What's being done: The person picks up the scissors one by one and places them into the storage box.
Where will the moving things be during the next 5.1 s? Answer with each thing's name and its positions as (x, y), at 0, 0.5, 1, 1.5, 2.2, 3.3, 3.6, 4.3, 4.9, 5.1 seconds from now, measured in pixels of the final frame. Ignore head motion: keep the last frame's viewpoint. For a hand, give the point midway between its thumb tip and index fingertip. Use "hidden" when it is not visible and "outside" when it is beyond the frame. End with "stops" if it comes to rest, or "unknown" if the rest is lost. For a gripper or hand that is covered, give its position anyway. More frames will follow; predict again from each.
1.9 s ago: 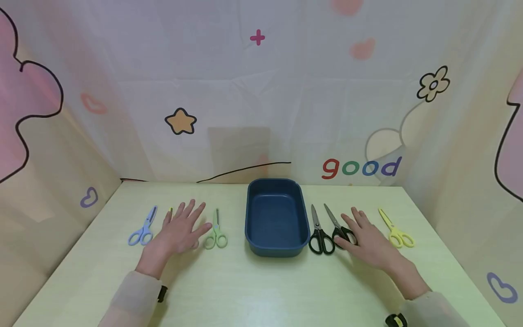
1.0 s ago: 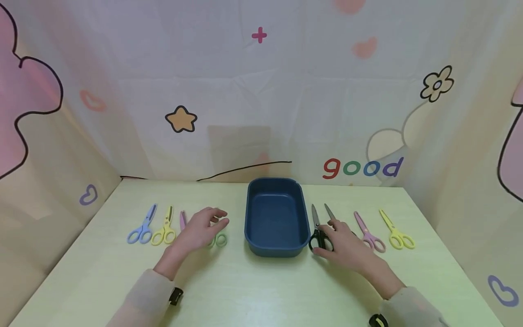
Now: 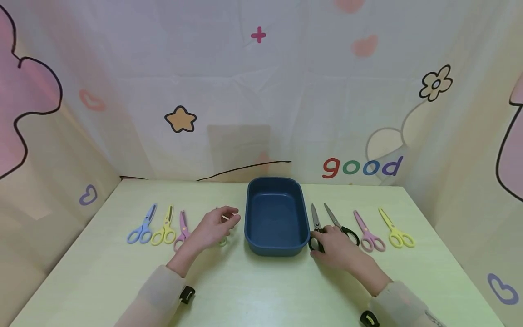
black-handled scissors: (317, 230) (318, 229) (322, 222) (327, 208) (294, 202) (265, 225) (264, 226) (262, 228) stops
left hand: (243, 211) (246, 213) (248, 212) (251, 214) (251, 213) (250, 219) stops
right hand: (310, 239) (311, 240) (314, 232) (317, 216) (287, 213) (258, 232) (257, 234) (259, 232) (292, 209) (309, 212)

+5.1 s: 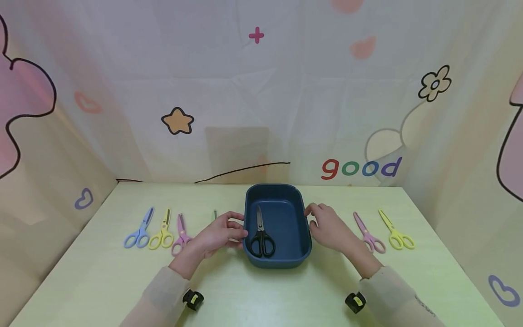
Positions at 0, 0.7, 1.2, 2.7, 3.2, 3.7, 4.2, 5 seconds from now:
black-handled scissors: (339, 228) (335, 225) (335, 226) (312, 205) (290, 211) (284, 223) (284, 228) (284, 231)
right hand: (308, 214) (331, 230) (331, 237) (303, 216) (283, 222) (278, 234) (278, 238) (277, 231)

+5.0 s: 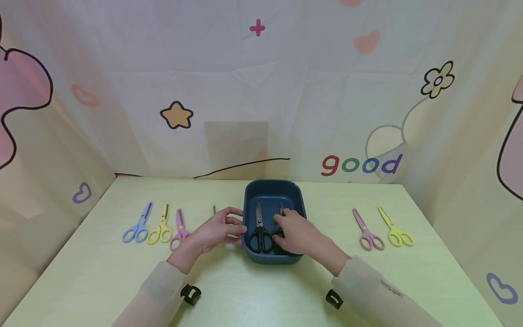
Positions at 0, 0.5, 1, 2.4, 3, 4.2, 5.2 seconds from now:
pink scissors: (364, 230) (364, 230) (364, 230) (360, 227) (355, 226) (341, 209) (295, 204)
right hand: (276, 228) (287, 216) (317, 212) (349, 232) (343, 231) (329, 219) (290, 218)

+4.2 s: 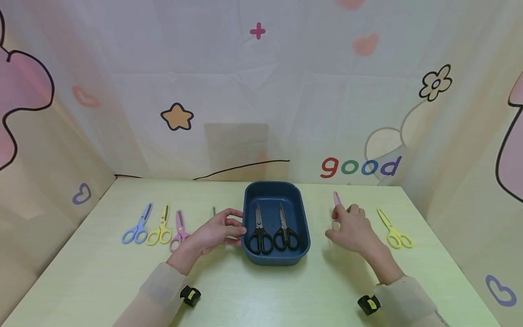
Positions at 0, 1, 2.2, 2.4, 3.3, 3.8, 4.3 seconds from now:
pink scissors: (341, 211) (295, 206) (285, 227) stops
right hand: (328, 221) (289, 220) (277, 232) (278, 231) (285, 219) (306, 211) (339, 210)

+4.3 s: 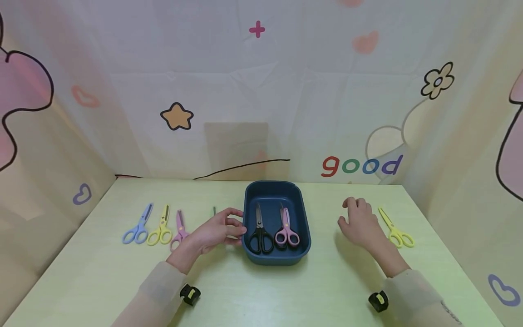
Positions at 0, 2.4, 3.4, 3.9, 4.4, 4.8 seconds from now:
yellow scissors: (393, 228) (379, 226) (348, 206) (324, 202) (298, 206) (290, 210)
right hand: (340, 209) (364, 228) (336, 214) (316, 213) (291, 217) (284, 222)

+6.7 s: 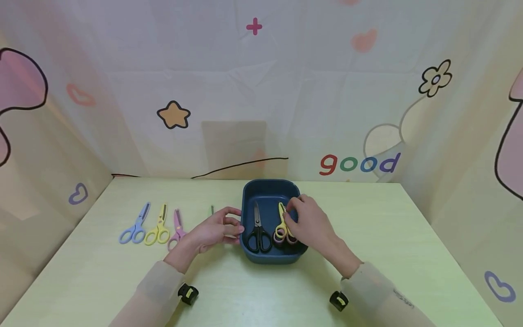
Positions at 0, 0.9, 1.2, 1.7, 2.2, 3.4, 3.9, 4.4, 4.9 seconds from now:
light green scissors: (212, 225) (212, 225) (212, 225) (212, 225) (212, 225) (212, 225) (213, 215) (221, 203) (242, 203)
left hand: (246, 217) (246, 217) (246, 217) (239, 218) (231, 224) (225, 232) (228, 225) (236, 214) (255, 215)
right hand: (287, 212) (302, 208) stops

